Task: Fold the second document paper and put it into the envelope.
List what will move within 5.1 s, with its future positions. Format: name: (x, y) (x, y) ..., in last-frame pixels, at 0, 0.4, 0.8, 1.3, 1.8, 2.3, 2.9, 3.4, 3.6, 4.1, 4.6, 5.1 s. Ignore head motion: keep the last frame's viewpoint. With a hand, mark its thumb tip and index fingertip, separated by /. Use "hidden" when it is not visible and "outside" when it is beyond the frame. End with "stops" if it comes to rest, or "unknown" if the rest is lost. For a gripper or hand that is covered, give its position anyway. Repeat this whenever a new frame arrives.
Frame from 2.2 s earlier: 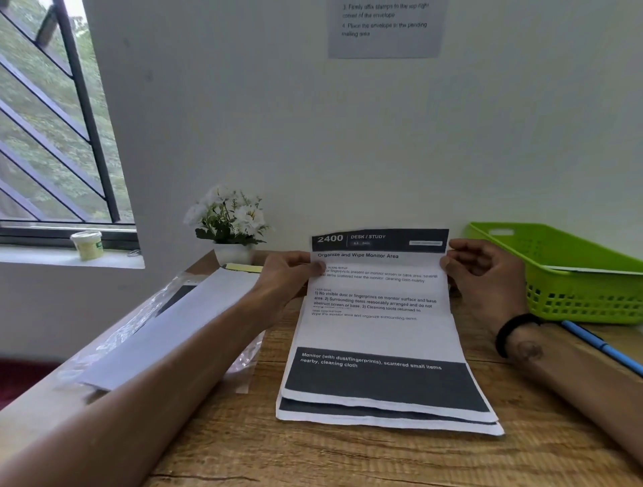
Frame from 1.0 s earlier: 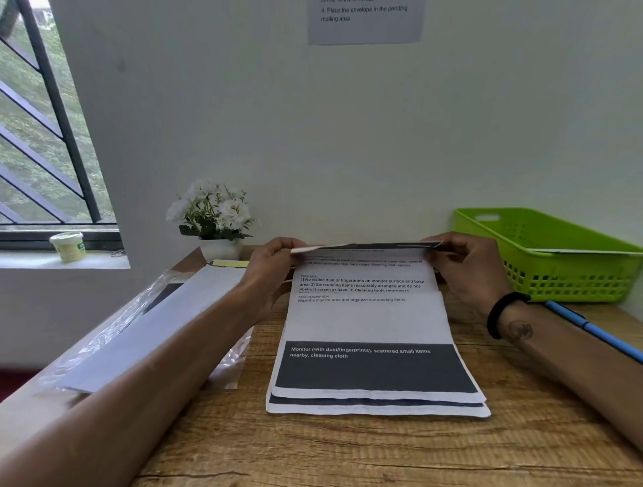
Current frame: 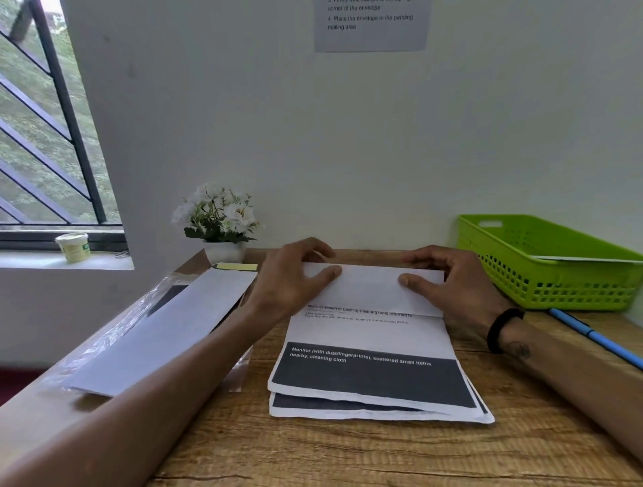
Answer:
printed document sheet numbered 2400: (370, 329) (371, 338) (375, 328) (388, 313) (368, 298) (369, 292) (365, 294) (368, 291) (364, 296) (366, 273) (366, 252) (366, 266)
left hand: (338, 265)/(332, 254) (349, 273)/(351, 269) (335, 260)/(335, 261) (336, 265)/(339, 256) (320, 258)/(323, 249) (317, 253)/(318, 242) (304, 258)/(319, 247) (314, 245)/(317, 254) (317, 258)/(313, 240) (326, 259)/(320, 248) (306, 252)/(309, 260) (311, 243)/(315, 259)
right hand: (402, 280)/(403, 262) (392, 282)/(389, 274) (405, 266)/(404, 267) (418, 253)/(415, 254) (419, 251)/(434, 230) (422, 259)/(427, 248) (424, 259)/(425, 249) (434, 263)/(424, 255) (432, 247)/(425, 241) (415, 269)/(419, 254) (425, 259)/(419, 253) (430, 242)/(423, 259)

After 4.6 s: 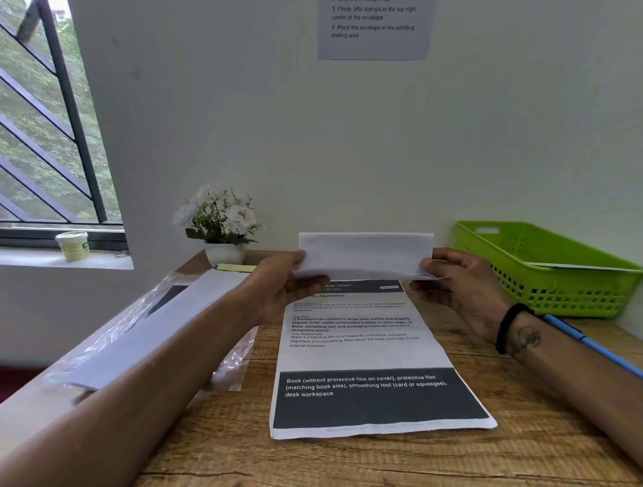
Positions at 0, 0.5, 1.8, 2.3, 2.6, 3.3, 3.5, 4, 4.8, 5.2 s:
printed document sheet numbered 2400: (366, 256) (366, 269) (373, 289) (373, 270) (379, 267) (371, 272) (372, 282) (372, 272) (366, 269) (365, 303)
left hand: (307, 255)/(309, 263) (312, 246)/(315, 261) (366, 274)/(365, 272) (327, 251)/(328, 252) (311, 237)/(314, 239) (345, 270)/(347, 263) (362, 274)/(361, 267) (337, 259)/(334, 258) (295, 262)/(316, 252) (270, 257)/(261, 261)
right hand: (423, 264)/(418, 258) (428, 247)/(421, 263) (382, 278)/(380, 275) (421, 257)/(420, 258) (429, 245)/(427, 247) (400, 255)/(399, 257) (374, 285)/(369, 268) (406, 260)/(404, 259) (428, 271)/(423, 269) (432, 285)/(428, 296)

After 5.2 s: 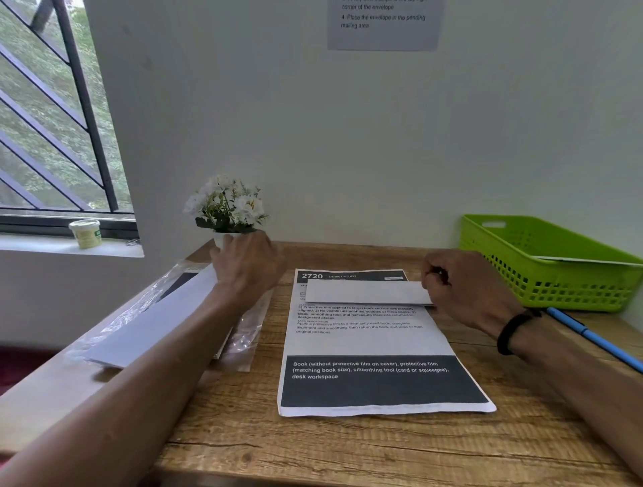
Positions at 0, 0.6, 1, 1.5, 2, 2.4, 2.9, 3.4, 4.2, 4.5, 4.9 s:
printed document sheet numbered 2400: (370, 292) (367, 292) (366, 291) (370, 291) (422, 303) (422, 303) (422, 303) (422, 303) (422, 303) (422, 303) (367, 290)
long white envelope with yellow flap strip: (173, 313) (171, 306) (175, 304) (235, 304) (307, 284) (318, 277) (321, 271) (334, 270) (352, 265) (341, 262) (300, 230)
left hand: (278, 246)/(268, 250) (278, 271)/(235, 246) (277, 273)/(235, 245) (336, 270)/(303, 222) (390, 307)/(390, 235) (376, 306)/(373, 229) (371, 304)/(374, 225) (375, 304)/(385, 233) (340, 290)/(348, 210) (342, 289)/(344, 213) (316, 257)/(295, 196)
right hand: (436, 276)/(432, 287) (428, 283)/(418, 294) (426, 282)/(416, 295) (421, 272)/(409, 282) (401, 272)/(399, 260) (400, 276)/(400, 259) (403, 275)/(405, 262) (406, 291)/(395, 266) (425, 287)/(408, 272) (411, 260)/(405, 270) (397, 303)/(412, 283)

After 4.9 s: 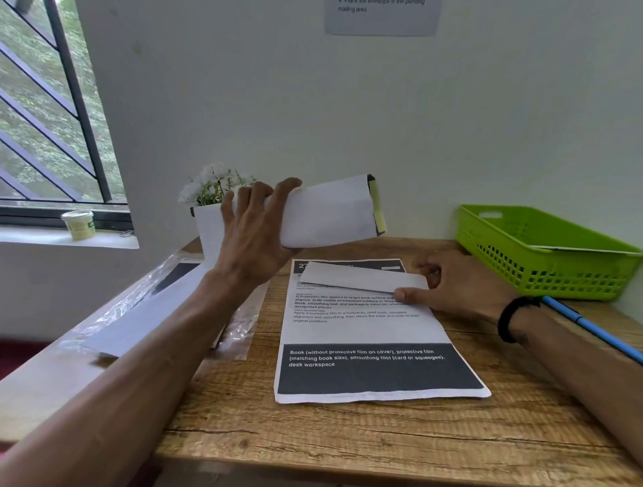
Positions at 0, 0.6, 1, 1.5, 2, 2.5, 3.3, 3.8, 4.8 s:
printed document sheet numbered 2400: (364, 279) (365, 278) (369, 275) (387, 257) (426, 213) (423, 209) (413, 228) (403, 243) (396, 237)
long white envelope with yellow flap strip: (296, 218) (293, 224) (290, 227) (285, 222) (275, 221) (272, 223) (281, 230) (300, 241) (302, 238)
left hand: (312, 247)/(291, 185) (301, 255)/(290, 198) (302, 258)/(285, 202) (286, 249)/(280, 197) (275, 252)/(269, 195) (274, 255)/(269, 198) (282, 256)/(284, 201) (296, 265)/(305, 210) (298, 266)/(307, 208)
right hand: (394, 293)/(409, 272) (394, 292)/(405, 269) (397, 291)/(401, 265) (425, 250)/(425, 248) (475, 225)/(474, 213) (466, 228)/(469, 218) (453, 232)/(454, 224) (431, 242)/(429, 231) (408, 248)/(414, 240)

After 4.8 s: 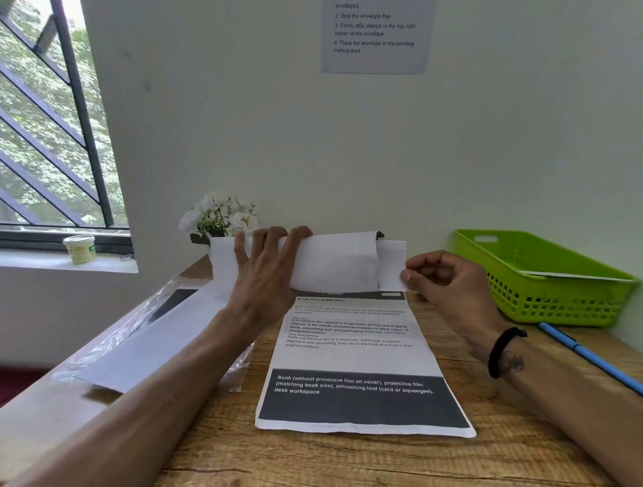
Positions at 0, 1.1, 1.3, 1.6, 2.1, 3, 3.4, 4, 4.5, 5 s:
printed document sheet numbered 2720: (356, 345) (356, 345) (356, 345) (356, 345) (356, 345) (361, 335) (420, 350) stops
long white envelope with yellow flap strip: (299, 265) (322, 272) (324, 272) (330, 268) (355, 274) (328, 265) (365, 301) (358, 363) (378, 375) (390, 388)
left hand: (295, 292)/(304, 236) (316, 293)/(327, 242) (323, 294)/(329, 241) (355, 314)/(343, 234) (351, 271)/(337, 234) (319, 261)/(317, 265) (351, 279)/(351, 281) (349, 283)/(345, 281) (349, 292)/(350, 282) (359, 293)/(351, 287)
right hand: (404, 275)/(409, 268) (385, 276)/(370, 265) (376, 290)/(373, 277) (393, 281)/(388, 267) (411, 268)/(429, 241) (368, 274)/(354, 288) (365, 288)/(367, 280) (373, 282)/(372, 278) (382, 294)/(377, 280) (358, 290)/(365, 285)

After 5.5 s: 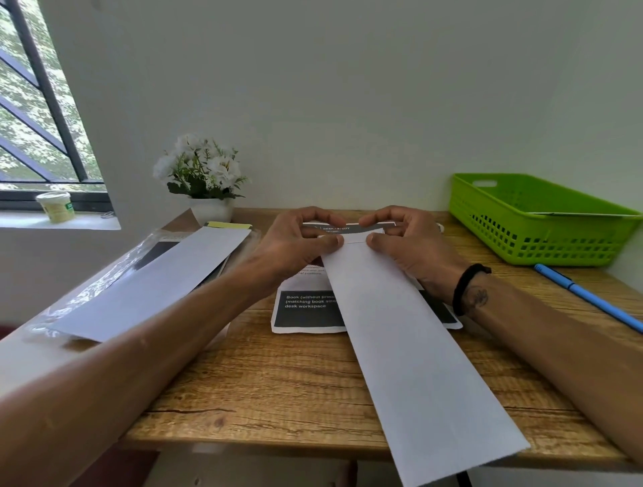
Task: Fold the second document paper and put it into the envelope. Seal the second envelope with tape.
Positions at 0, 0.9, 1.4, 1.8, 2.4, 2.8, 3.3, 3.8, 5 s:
printed document sheet numbered 2720: (313, 286) (313, 286) (313, 286) (313, 286) (386, 275) (362, 278) (285, 282) stops
long white envelope with yellow flap strip: (397, 326) (395, 318) (383, 323) (331, 326) (304, 282) (319, 284) (346, 255) (355, 276) (350, 277)
small roll of tape: (434, 228) (434, 228) (434, 228) (434, 228) (434, 228) (434, 228) hidden hidden (383, 219)
left hand: (341, 240)/(342, 226) (332, 230)/(330, 217) (345, 228)/(346, 231) (335, 192)/(338, 226) (286, 194)/(282, 201) (282, 206)/(281, 212) (291, 202)/(292, 211) (336, 243)/(337, 238) (343, 238)/(336, 219)
right hand: (368, 239)/(363, 225) (379, 232)/(378, 220) (372, 222)/(376, 214) (351, 234)/(351, 213) (352, 270)/(351, 261) (351, 213)/(336, 232) (364, 232)/(363, 227) (369, 240)/(375, 235) (389, 232)/(392, 225)

